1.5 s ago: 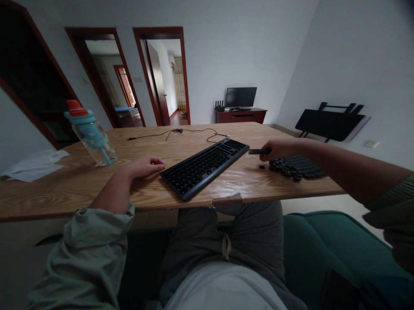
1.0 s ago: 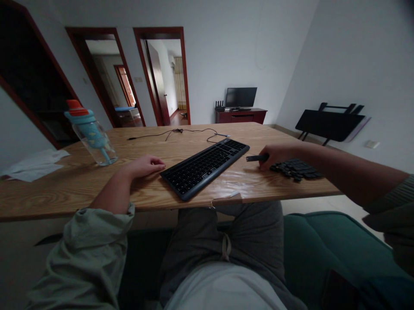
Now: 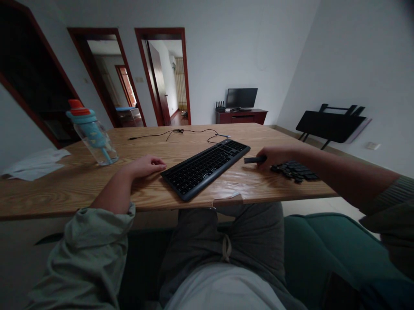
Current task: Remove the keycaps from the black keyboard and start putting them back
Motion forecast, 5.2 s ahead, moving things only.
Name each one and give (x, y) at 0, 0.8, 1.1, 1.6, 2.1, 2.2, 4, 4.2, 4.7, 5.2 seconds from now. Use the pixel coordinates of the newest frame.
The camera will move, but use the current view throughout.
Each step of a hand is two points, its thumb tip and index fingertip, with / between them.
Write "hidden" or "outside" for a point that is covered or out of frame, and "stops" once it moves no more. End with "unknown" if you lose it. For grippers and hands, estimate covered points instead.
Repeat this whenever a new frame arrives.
black keycap puller: (257, 159) (262, 154) (262, 150) (260, 154) (261, 156) (261, 155) hidden (237, 129) (177, 147) (179, 150)
right hand: (259, 171)/(260, 168) (265, 163)/(265, 162) (264, 158)/(264, 157) (263, 161)/(264, 161) (267, 161)/(267, 162) (266, 161)/(266, 163) unknown

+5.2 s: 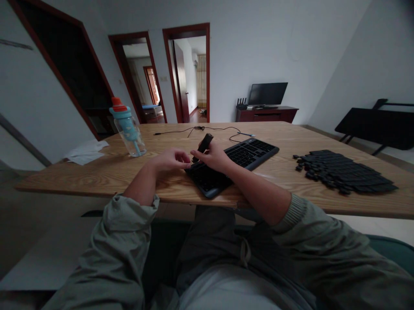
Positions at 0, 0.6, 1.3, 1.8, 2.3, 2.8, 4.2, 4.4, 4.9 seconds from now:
black keyboard: (234, 161) (234, 161) (234, 161) (234, 161) (234, 161) (234, 161) (233, 161) (226, 154) (223, 151)
black keycap puller: (203, 146) (199, 145) (194, 143) (181, 145) (208, 134) (269, 126) (300, 222) (288, 250) (289, 255)
left hand: (192, 168)/(188, 165) (186, 172)/(186, 173) (182, 171)/(186, 172) (184, 168)/(187, 162) (185, 173)/(188, 168) (186, 174)/(190, 168) (225, 193)/(226, 183) (193, 172)/(196, 168) (223, 138)/(220, 138)
right hand: (192, 152)/(198, 153) (187, 149)/(190, 152) (182, 148)/(188, 154) (173, 148)/(176, 155) (196, 137)/(201, 143) (252, 127)/(259, 134) (281, 216)/(264, 209) (278, 254)/(267, 232) (281, 246)/(278, 233)

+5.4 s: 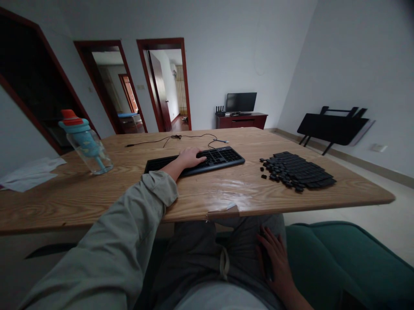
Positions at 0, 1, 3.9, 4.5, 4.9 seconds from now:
black keyboard: (196, 162) (199, 176) stops
black keycap puller: (266, 260) (264, 258) (101, 190) stops
left hand: (207, 158)/(203, 152) (212, 173)/(210, 165) unknown
right hand: (260, 249)/(257, 237) (261, 253)/(256, 235) (307, 205)/(310, 194) (292, 189)/(290, 184) (275, 179)/(274, 177)

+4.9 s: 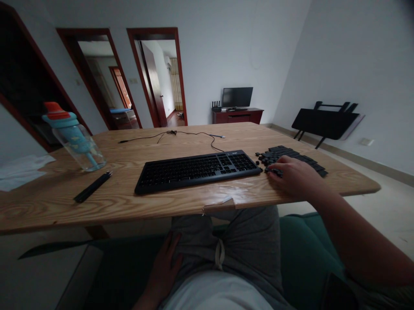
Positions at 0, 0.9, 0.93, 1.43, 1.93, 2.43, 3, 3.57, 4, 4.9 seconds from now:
black keyboard: (197, 171) (200, 170) (201, 169) (197, 163) (196, 159) stops
black keycap: hidden (218, 184) (221, 183) (226, 168) (211, 168) (212, 174) stops
left hand: (178, 253)/(179, 235) (180, 196)/(181, 186) (181, 193)/(180, 182) (183, 178)/(181, 171) (211, 175)/(212, 168) (208, 177)/(209, 175) (201, 169)/(202, 164) (194, 171)/(194, 167) (197, 170)/(197, 167) (209, 176)/(210, 175)
right hand: (269, 173)/(268, 170) (219, 188)/(217, 187) (220, 188)/(219, 186) (225, 170)/(225, 170) (212, 171)/(213, 171) (217, 178)/(211, 175) (265, 159)/(260, 156) (287, 179)/(283, 176) unknown

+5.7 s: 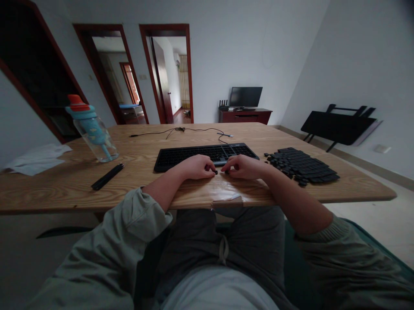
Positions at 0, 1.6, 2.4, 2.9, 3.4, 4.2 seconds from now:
black keycap: hidden hidden (265, 184) (249, 184) (230, 172) (224, 171)

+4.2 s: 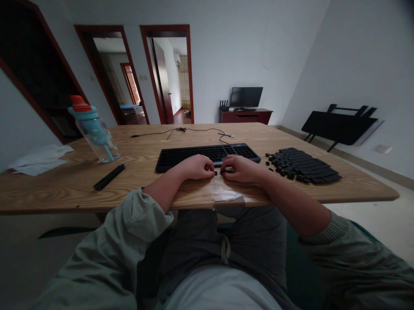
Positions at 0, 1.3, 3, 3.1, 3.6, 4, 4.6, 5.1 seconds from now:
black keycap: hidden hidden hidden hidden (287, 180) (254, 177) (242, 176) (242, 176)
right hand: (225, 175)/(220, 173) (233, 173)/(229, 174) unknown

